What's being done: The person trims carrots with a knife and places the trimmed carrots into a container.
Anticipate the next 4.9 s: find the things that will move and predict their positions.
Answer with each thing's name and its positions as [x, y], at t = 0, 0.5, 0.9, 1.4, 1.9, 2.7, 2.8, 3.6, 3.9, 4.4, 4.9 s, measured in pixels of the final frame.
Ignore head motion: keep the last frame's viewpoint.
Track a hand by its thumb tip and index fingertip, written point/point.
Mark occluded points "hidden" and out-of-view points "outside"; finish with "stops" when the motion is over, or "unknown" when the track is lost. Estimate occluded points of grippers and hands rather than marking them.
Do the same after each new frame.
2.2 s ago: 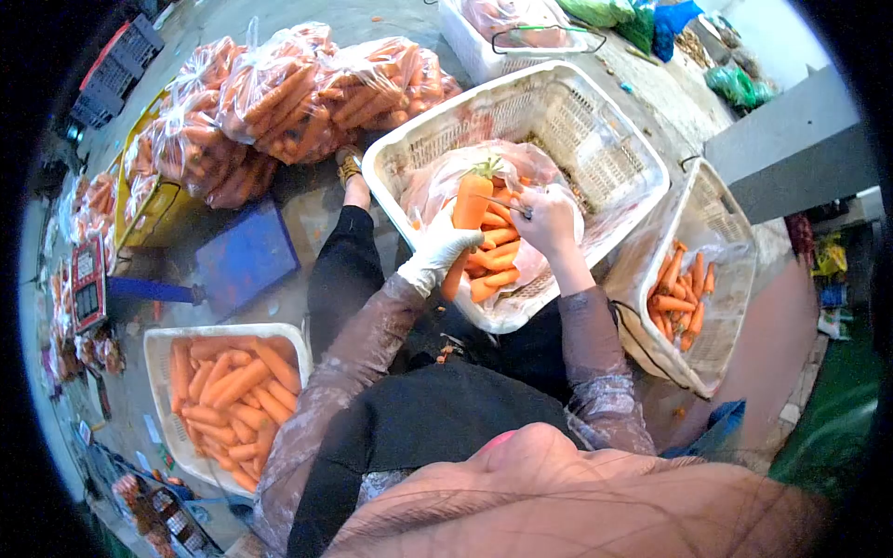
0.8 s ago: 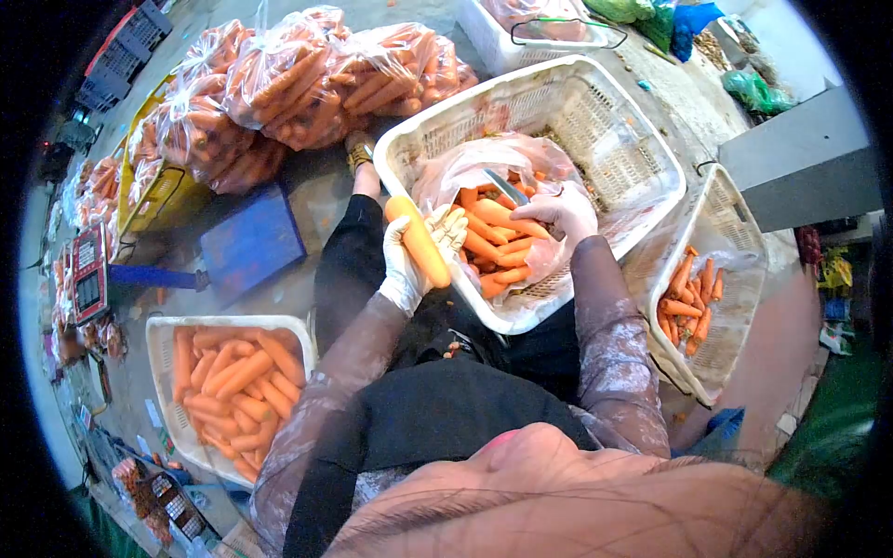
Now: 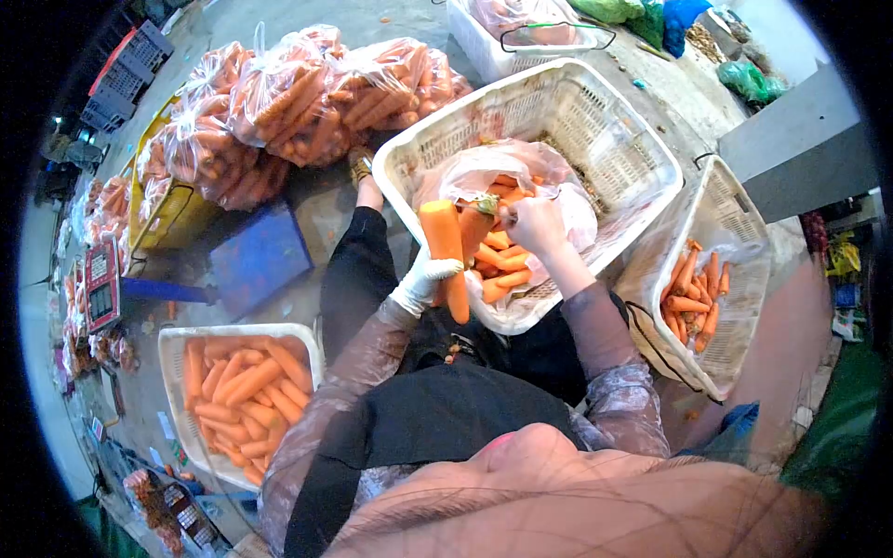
knife: [491, 208] [495, 203] [497, 200] [518, 228] [486, 234] [483, 232] [484, 227] [510, 196] [515, 203] [507, 205] [500, 206]
thick carrot: [446, 255] [252, 324] [234, 380] stops
long carrot: hidden hidden [507, 237] [450, 195] [442, 199] [434, 202] [437, 206] [465, 219] [473, 225] [341, 249] [388, 250]
left hand: [457, 264]/[464, 231] [262, 346]/[260, 309] [363, 280]/[368, 264] [437, 176]/[456, 183] [414, 185]/[443, 188] [410, 188]/[439, 191] [412, 191]/[442, 195] [461, 214]/[468, 211] [467, 229]/[476, 228] [346, 240]/[352, 227] [400, 249]/[412, 232]
right hand: [502, 210]/[514, 216] [499, 230]/[508, 225] [504, 229]/[516, 228] [509, 222]/[528, 230] [493, 219]/[509, 231] [490, 216]/[503, 227] [493, 212]/[504, 224] [513, 196]/[519, 202] [519, 199]/[526, 205] [486, 265]/[494, 250] [489, 227]/[498, 229]

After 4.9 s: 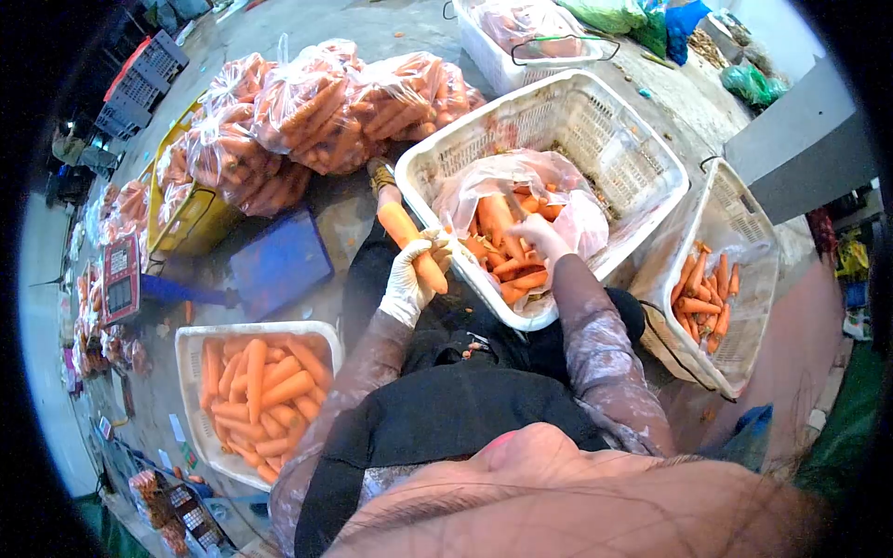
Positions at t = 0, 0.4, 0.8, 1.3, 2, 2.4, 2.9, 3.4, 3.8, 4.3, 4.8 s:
knife: [516, 211] [532, 195] [522, 191] [542, 185] [585, 172] [591, 187] [580, 186] [546, 199] [569, 197] [595, 202] [706, 289]
long carrot: [413, 247] [455, 226] [398, 259] hidden hidden hidden hidden hidden hidden hidden hidden
orange carrot: [504, 227] [489, 226] [424, 259] hidden hidden hidden hidden hidden hidden hidden hidden
large fat carrot: hidden hidden hidden [522, 286] [516, 209] [520, 215] [511, 234] [509, 219] [526, 217] [566, 189] [720, 251]
left hand: [424, 246]/[436, 231] [466, 225]/[487, 210] [413, 290]/[424, 244] [290, 333]/[288, 319] [491, 246]/[481, 194] [491, 243]/[485, 212] [493, 256]/[509, 249] [506, 244]/[507, 233] [510, 254]/[489, 218] [551, 231]/[546, 206] [714, 274]/[721, 253]
right hand: [506, 231]/[515, 233] [511, 215]/[514, 224] [528, 215]/[534, 217] [522, 277]/[519, 265] [566, 209]/[553, 185] [559, 209]/[550, 189] [553, 195]/[553, 203] [522, 213]/[528, 218] [544, 210]/[546, 204] [597, 207]/[595, 200] [697, 304]/[694, 309]

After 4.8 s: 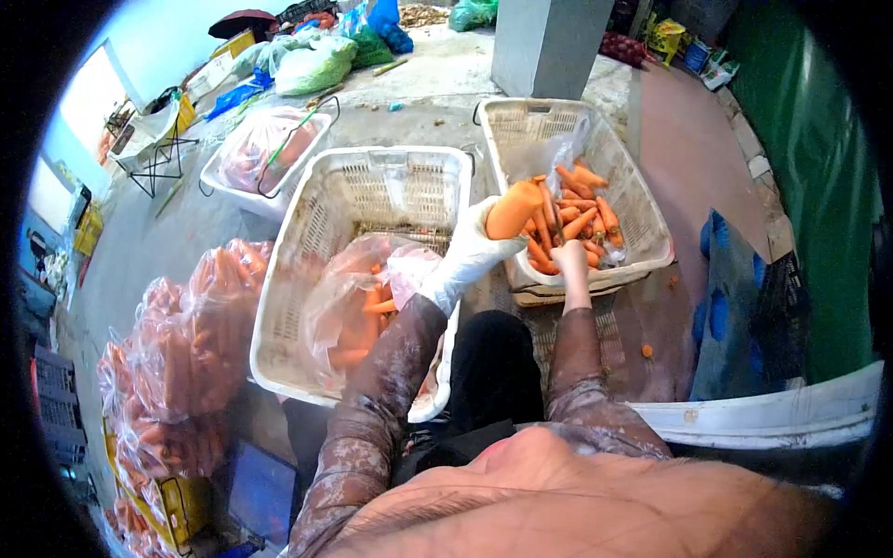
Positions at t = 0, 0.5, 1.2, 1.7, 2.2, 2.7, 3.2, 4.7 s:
knife: [557, 223] [391, 259] [359, 272] [353, 310] [353, 350] [369, 288] [381, 291] [352, 337]
large fat carrot: [512, 211] [338, 282] [297, 371] [325, 366] [330, 364] [358, 368] [303, 539] hidden
left hand: [525, 236]/[516, 210] [331, 280]/[356, 267] [302, 390]/[293, 346] [336, 414]/[309, 350] [352, 373]/[333, 350] [381, 382]/[363, 360] [305, 551]/[291, 536] [363, 356]/[360, 339]
right hand: [560, 243]/[563, 247] [400, 266]/[409, 267] [353, 291]/[365, 287] [347, 337]/[338, 335] [356, 342]/[357, 337] [371, 308]/[384, 299] [392, 297]/[401, 291] [368, 321]/[369, 317]

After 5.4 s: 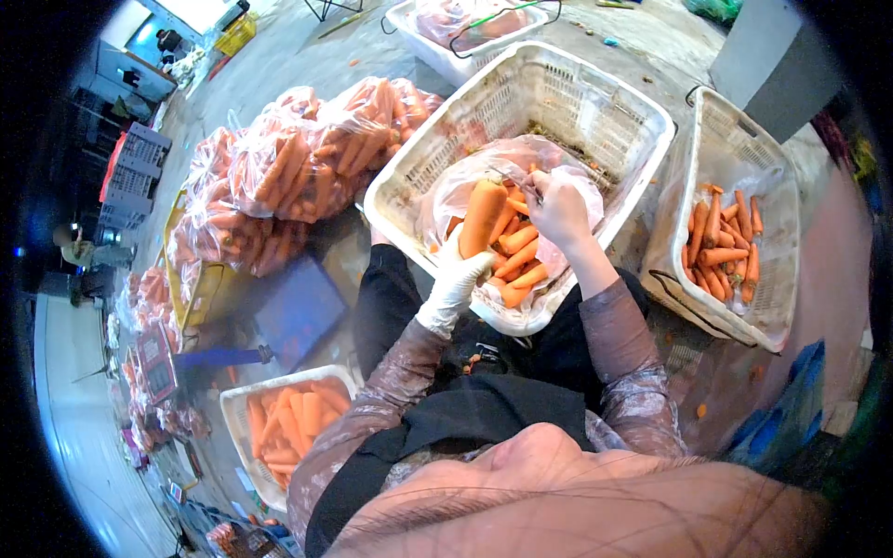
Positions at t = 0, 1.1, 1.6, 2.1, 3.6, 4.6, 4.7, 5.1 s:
knife: [519, 179] [476, 218] hidden hidden [481, 234] [499, 204] stops
orange carrot with stem stub: [481, 220] [432, 231] [299, 307] [247, 335] stops
long thick carrot: hidden hidden hidden hidden [419, 233] [394, 247] [397, 245] [300, 311]
orange carrot: hidden hidden hidden hidden hidden hidden [372, 238] [273, 312]
left hand: [493, 254]/[486, 229] [431, 218]/[450, 211] [309, 331]/[303, 332] [334, 364]/[330, 360] [377, 224]/[420, 211] [417, 255]/[412, 245] [421, 260]/[409, 245] [323, 336]/[303, 327]
right hand: [529, 189]/[529, 187] [490, 213]/[491, 211] [528, 256]/[523, 251] [513, 253]/[508, 249] [456, 263]/[454, 250] [482, 230]/[492, 235] stops

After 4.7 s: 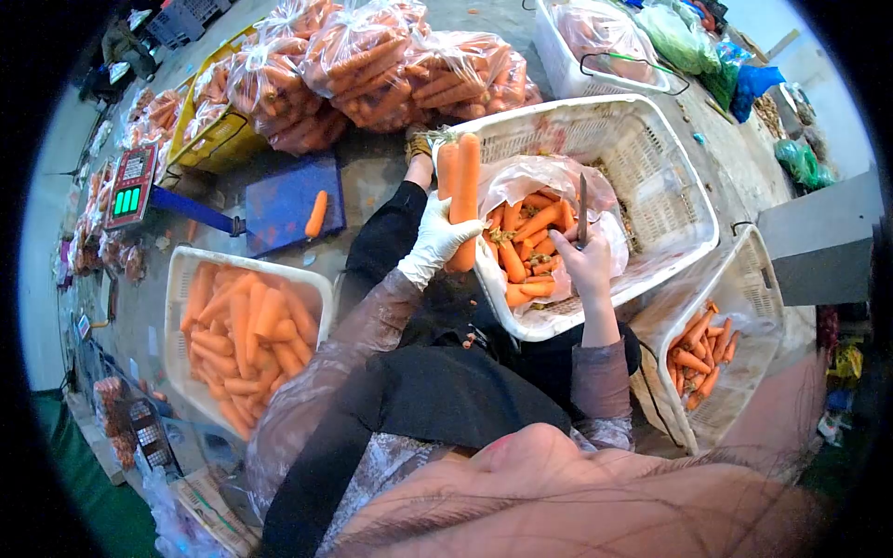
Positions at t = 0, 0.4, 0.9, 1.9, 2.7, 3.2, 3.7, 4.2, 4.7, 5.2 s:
knife: [582, 219] [576, 222] [548, 216] [581, 220] [515, 242] [535, 222] [550, 224] [544, 226] [537, 228] [569, 212]
orange carrot with stem stub: [317, 213] [317, 213] [235, 252] hidden hidden hidden hidden hidden hidden hidden
long thick carrot: [467, 198] [334, 205] hidden hidden hidden hidden hidden hidden hidden hidden
orange carrot: [448, 179] [305, 191] hidden hidden hidden hidden hidden hidden hidden hidden
long tapered carrot: hidden hidden hidden [519, 235] [510, 242] [515, 244] [517, 226] [548, 251] [535, 240] [505, 194]
left hand: [484, 225]/[475, 205] [344, 244]/[326, 224] [273, 298]/[254, 260] [501, 246]/[519, 242] [487, 233]/[511, 250] [496, 228]/[514, 256] [506, 219]/[505, 236] [541, 226]/[555, 264] [517, 214]/[542, 245] [499, 186]/[504, 182]
right hand: [553, 233]/[560, 244] [549, 238]/[558, 245] [524, 237]/[533, 244] [552, 226]/[547, 219] [535, 247]/[542, 251] [551, 237]/[556, 236] [540, 247]/[544, 255] [553, 226]/[557, 231] [561, 239]/[565, 239] [561, 218]/[562, 229]

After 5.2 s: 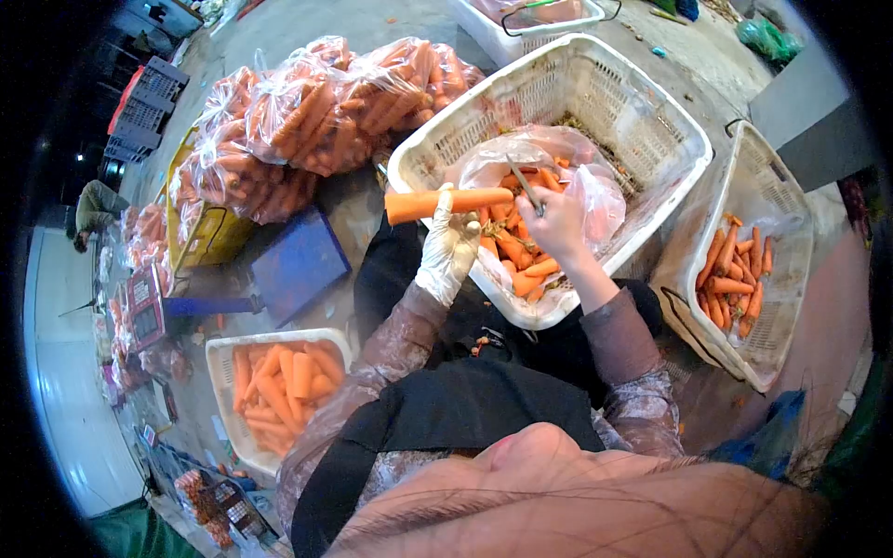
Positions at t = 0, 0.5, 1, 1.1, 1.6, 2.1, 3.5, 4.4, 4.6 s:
knife: [527, 190] [519, 185] [505, 203] [494, 204] [509, 201] [510, 195] [509, 207] [612, 149] [613, 152]
long tapered carrot: [446, 202] [387, 217] [388, 231] [382, 239] [266, 399] hidden hidden hidden hidden
slim carrot: [423, 218] [423, 218] [423, 218] [423, 218] [423, 218] [423, 218] [339, 405] hidden hidden
left hand: [445, 194]/[452, 186] [386, 214]/[395, 202] [376, 225]/[413, 215] [372, 228]/[403, 221] [286, 313]/[290, 311] [436, 213]/[446, 212] [321, 423]/[333, 403] [540, 283]/[530, 274] [549, 276]/[541, 272]
right hand: [521, 199]/[528, 209] [494, 209]/[500, 221] [485, 224]/[492, 236] [473, 228]/[483, 237] [484, 220]/[491, 229] [491, 218]/[493, 223] [492, 236]/[500, 241] [578, 157]/[578, 166] [581, 154]/[581, 161]

